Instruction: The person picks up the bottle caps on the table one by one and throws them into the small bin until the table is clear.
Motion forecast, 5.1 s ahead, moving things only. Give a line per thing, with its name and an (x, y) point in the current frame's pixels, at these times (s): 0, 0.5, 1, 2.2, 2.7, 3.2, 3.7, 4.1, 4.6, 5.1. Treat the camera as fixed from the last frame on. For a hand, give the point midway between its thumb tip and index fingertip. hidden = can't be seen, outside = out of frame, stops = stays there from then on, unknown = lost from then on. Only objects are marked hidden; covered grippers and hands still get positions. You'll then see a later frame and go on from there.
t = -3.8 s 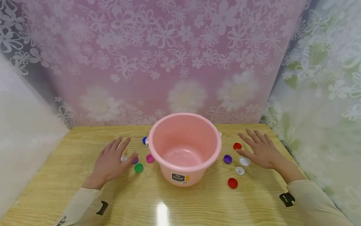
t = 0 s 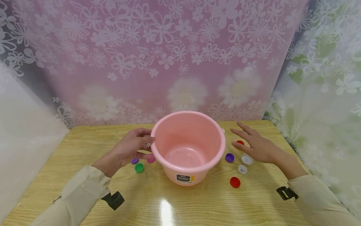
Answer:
pink plastic bucket: (187, 147) (188, 147) (186, 148) (184, 145) (183, 143) (184, 143) (182, 142) stops
left hand: (160, 136) (160, 137) (156, 132) (158, 128) (156, 126) (160, 126) (155, 131) stops
right hand: (236, 137) (240, 139) (246, 141) (250, 146) (250, 147) (252, 147) (252, 149) (257, 156) (259, 159) (259, 159)

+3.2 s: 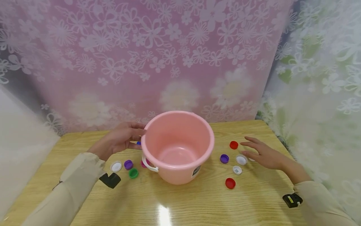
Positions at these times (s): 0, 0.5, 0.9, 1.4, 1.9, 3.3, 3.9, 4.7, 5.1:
small white bottle cap: (252, 159) (252, 159) (252, 159) (252, 157) (251, 157) (240, 127) (223, 113) (189, 121) (179, 129)
left hand: (153, 130) (148, 135) stops
right hand: (245, 147) (246, 149) (251, 156) (253, 159) (253, 159) (242, 127) (223, 114) (189, 123) (180, 129)

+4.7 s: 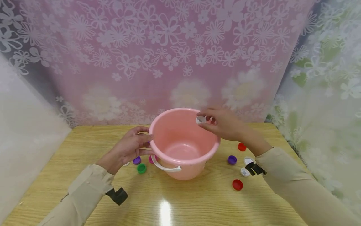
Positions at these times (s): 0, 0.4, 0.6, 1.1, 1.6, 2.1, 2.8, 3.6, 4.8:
small white bottle cap: (201, 121) (190, 127) (188, 128) (188, 132) (186, 135) (186, 145) (197, 153) stops
left hand: (157, 133) (157, 134) (158, 134) (159, 130) (161, 122) (161, 125) stops
right hand: (201, 122) (191, 128) (189, 129) (188, 133) (188, 136) (189, 135) (224, 119) (250, 144) (250, 162)

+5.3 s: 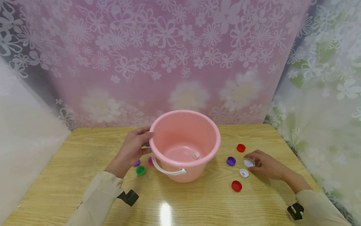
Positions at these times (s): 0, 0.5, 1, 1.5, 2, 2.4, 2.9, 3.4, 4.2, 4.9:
wide white bottle cap: (249, 163) (249, 161) (249, 144) (241, 126) (223, 117) (206, 118) (193, 123) (190, 126) (189, 141) (179, 156)
right hand: (249, 163) (249, 161) (250, 144) (244, 127) (225, 118) (207, 119) (195, 124) (191, 127) (192, 130) (221, 118)

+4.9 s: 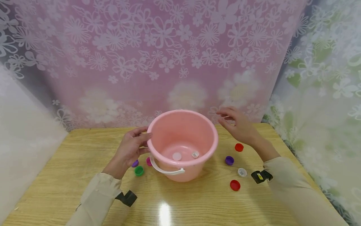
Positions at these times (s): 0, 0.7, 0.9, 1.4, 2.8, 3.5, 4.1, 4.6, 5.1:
purple bottle cap: (229, 160) (229, 160) (229, 160) (229, 160) (231, 121) (199, 126) (188, 148) (187, 149) (187, 157)
right hand: (219, 118) (231, 156) (231, 161) (231, 161) (232, 122) (201, 129) (190, 150) (190, 151) (192, 145)

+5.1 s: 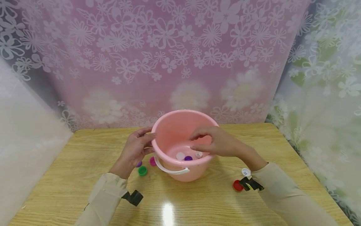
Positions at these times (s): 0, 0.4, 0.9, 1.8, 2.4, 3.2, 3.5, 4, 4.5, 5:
red bottle cap: (242, 148) (242, 148) (242, 148) (244, 148) (241, 137) (223, 111) (210, 112) (198, 123) (198, 126) (199, 127)
right hand: (195, 145) (219, 126) (243, 135) (243, 149) (241, 137) (223, 113) (210, 114) (199, 126) (199, 129) (200, 130)

